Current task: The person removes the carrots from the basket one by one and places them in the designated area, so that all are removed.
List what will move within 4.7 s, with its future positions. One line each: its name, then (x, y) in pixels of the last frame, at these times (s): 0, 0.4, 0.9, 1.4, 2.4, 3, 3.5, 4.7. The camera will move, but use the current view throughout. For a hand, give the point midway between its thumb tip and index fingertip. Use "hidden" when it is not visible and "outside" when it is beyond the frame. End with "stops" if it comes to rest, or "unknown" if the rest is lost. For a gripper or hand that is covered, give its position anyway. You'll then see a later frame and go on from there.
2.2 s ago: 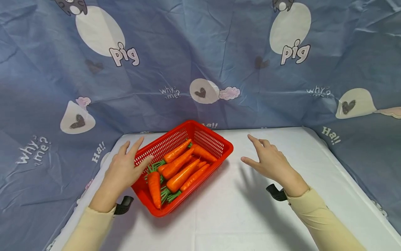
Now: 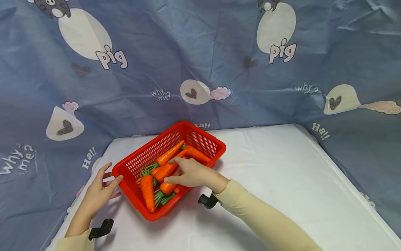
orange carrot with green top: (148, 192) (148, 192) (148, 192) (148, 192) (148, 191) (146, 187) (151, 179) (184, 158)
right hand: (164, 172) (157, 179) (150, 183) (146, 185) (143, 188) (144, 185) (149, 179) (182, 158)

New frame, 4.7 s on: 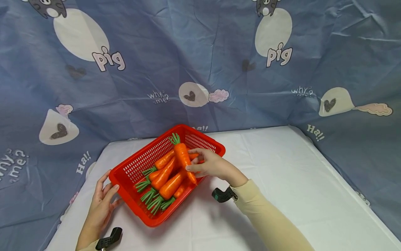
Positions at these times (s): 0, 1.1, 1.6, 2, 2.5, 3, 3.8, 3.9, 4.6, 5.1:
orange carrot with green top: (184, 160) (213, 151) (223, 149) (230, 149) (235, 152) (237, 157) stops
right hand: (182, 161) (210, 152) (220, 150) (227, 149) (232, 152) (235, 157) (240, 160) stops

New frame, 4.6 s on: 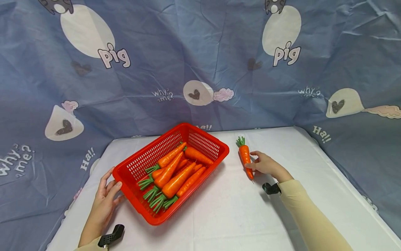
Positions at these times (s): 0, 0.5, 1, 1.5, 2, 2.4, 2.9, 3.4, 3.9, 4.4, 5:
right hand: (244, 160) (244, 160) (245, 155) (242, 149) (233, 146) (224, 147) (215, 150) (207, 153) (199, 156) (189, 161) (180, 167)

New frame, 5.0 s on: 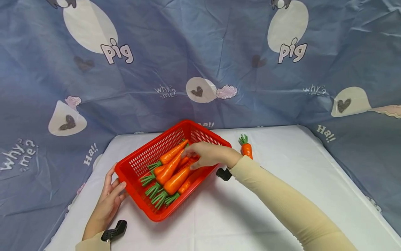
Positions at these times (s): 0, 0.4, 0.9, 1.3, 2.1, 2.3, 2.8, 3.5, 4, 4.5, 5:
orange carrot with green top: (179, 178) (179, 178) (179, 178) (179, 178) (177, 179) (177, 179) (178, 179) (180, 177) (180, 172) (183, 163) (190, 155)
right hand: (181, 164) (178, 167) (175, 171) (173, 174) (174, 179) (175, 180) (175, 180) (177, 178) (176, 172) (179, 164) (185, 156)

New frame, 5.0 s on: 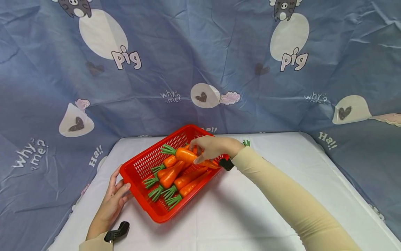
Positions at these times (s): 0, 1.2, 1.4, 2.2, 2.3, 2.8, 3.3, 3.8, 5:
orange carrot with green top: (194, 158) (216, 149) (220, 148) (233, 147) (236, 146) (247, 148) (256, 150) (262, 153) (266, 164)
right hand: (189, 158) (211, 149) (214, 148) (228, 146) (231, 146) (242, 147) (250, 150) (257, 152) (262, 164)

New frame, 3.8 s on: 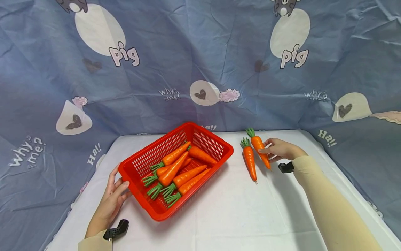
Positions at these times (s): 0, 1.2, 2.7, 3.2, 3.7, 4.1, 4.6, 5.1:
orange carrot with green top: (261, 151) (266, 162) (260, 163) stops
right hand: (256, 150) (262, 162) (257, 162) (256, 161) (260, 162) (262, 152) (251, 145) (239, 142)

